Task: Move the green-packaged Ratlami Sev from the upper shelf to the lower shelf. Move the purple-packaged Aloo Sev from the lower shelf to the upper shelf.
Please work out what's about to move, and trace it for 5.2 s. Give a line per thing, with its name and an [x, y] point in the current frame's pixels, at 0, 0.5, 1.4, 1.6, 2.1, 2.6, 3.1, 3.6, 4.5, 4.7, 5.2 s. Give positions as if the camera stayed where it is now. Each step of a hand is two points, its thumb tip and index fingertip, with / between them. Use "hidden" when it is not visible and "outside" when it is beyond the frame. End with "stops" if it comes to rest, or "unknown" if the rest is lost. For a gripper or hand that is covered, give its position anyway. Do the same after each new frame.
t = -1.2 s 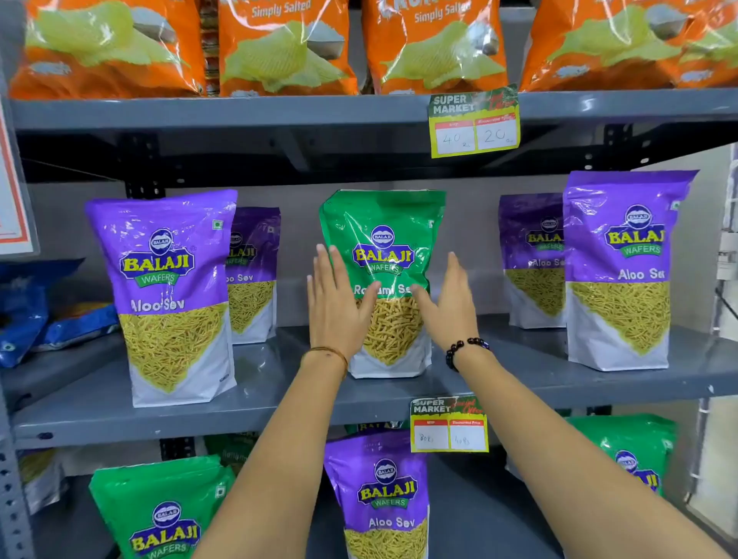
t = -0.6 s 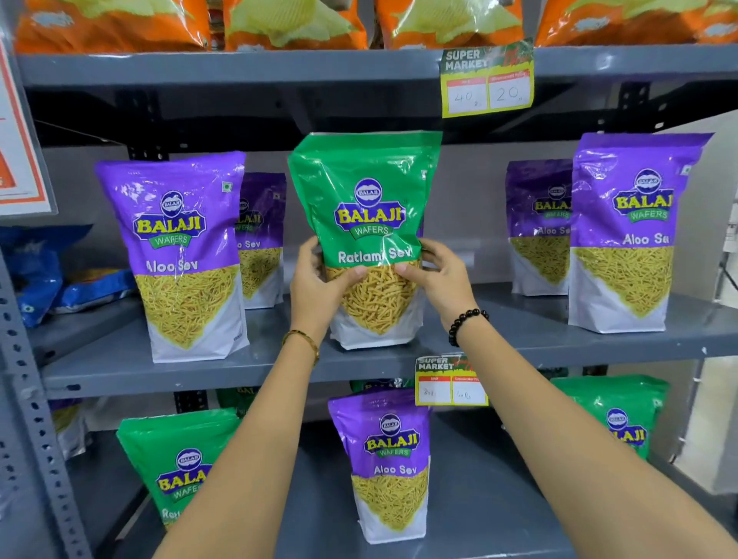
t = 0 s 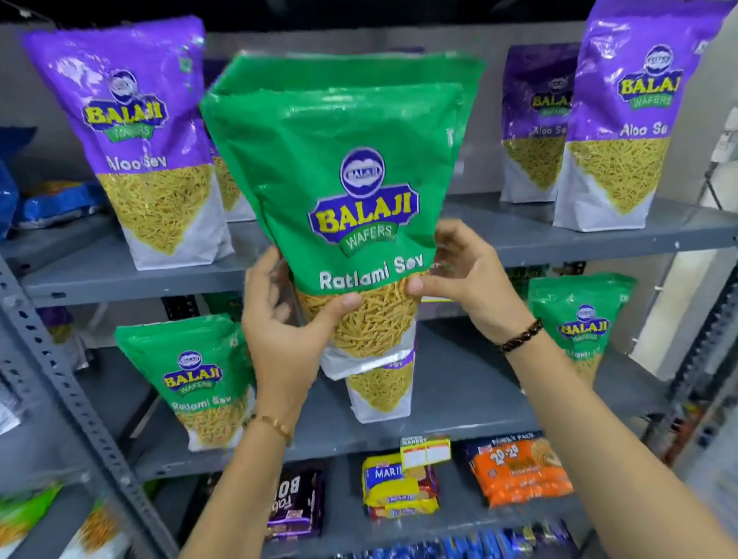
green Balaji Ratlami Sev pouch: [355, 225] [462, 366] [470, 346] stops
purple Balaji Aloo Sev pouch: [382, 383] [382, 383] [382, 383] [382, 383] [379, 347] [371, 368] [306, 345] [327, 107] [384, 149] stops
left hand: [354, 294]/[291, 240] [463, 407]/[440, 369] [453, 404]/[428, 386] [415, 425]/[398, 422] [378, 412]/[360, 393] [371, 436]/[351, 412] [324, 422]/[293, 386] [323, 223]/[297, 217] [373, 235]/[355, 203] stops
right hand: [401, 285]/[412, 238] [491, 400]/[497, 374] [485, 382]/[501, 378] [448, 409]/[453, 408] [392, 405]/[405, 367] [388, 429]/[398, 397] [351, 401]/[356, 357] [361, 217]/[378, 180] [412, 240]/[405, 211] stops

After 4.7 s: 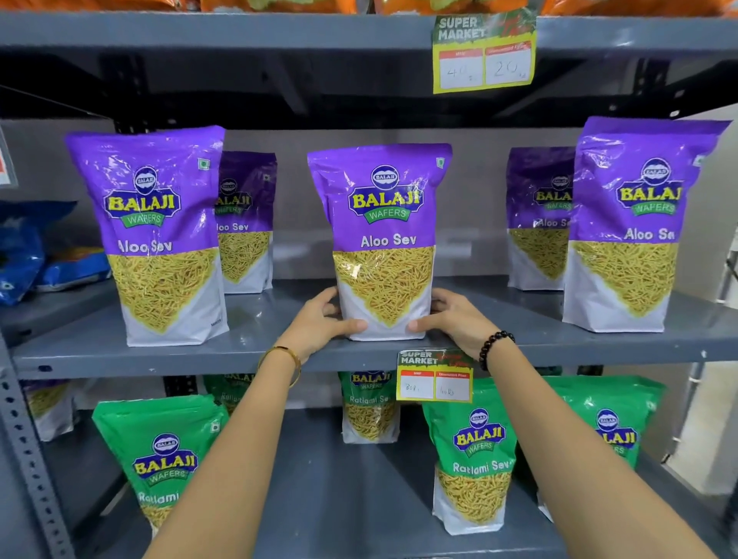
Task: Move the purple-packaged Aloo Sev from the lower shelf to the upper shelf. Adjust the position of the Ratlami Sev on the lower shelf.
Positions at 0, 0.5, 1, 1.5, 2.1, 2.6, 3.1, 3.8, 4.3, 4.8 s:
green Balaji Ratlami Sev pouch: [475, 452] [475, 452] [475, 452] [475, 452] [475, 452] [475, 452] [475, 447] [372, 452] [374, 456] [375, 458]
left hand: [368, 324]/[357, 289] [366, 323]/[357, 287] [368, 325]/[358, 290] [368, 326]/[361, 289] [356, 342]/[328, 308] [438, 469]/[409, 436] [461, 503]/[436, 478] [363, 513]/[344, 488] [356, 527]/[344, 505] [356, 534]/[345, 513]
right hand: [409, 332]/[406, 303] [405, 330]/[406, 302] [407, 331]/[407, 302] [407, 331]/[408, 302] [455, 320]/[466, 300] [501, 464]/[515, 448] [500, 502]/[504, 464] [394, 512]/[403, 482] [389, 528]/[399, 505] [391, 532]/[400, 506]

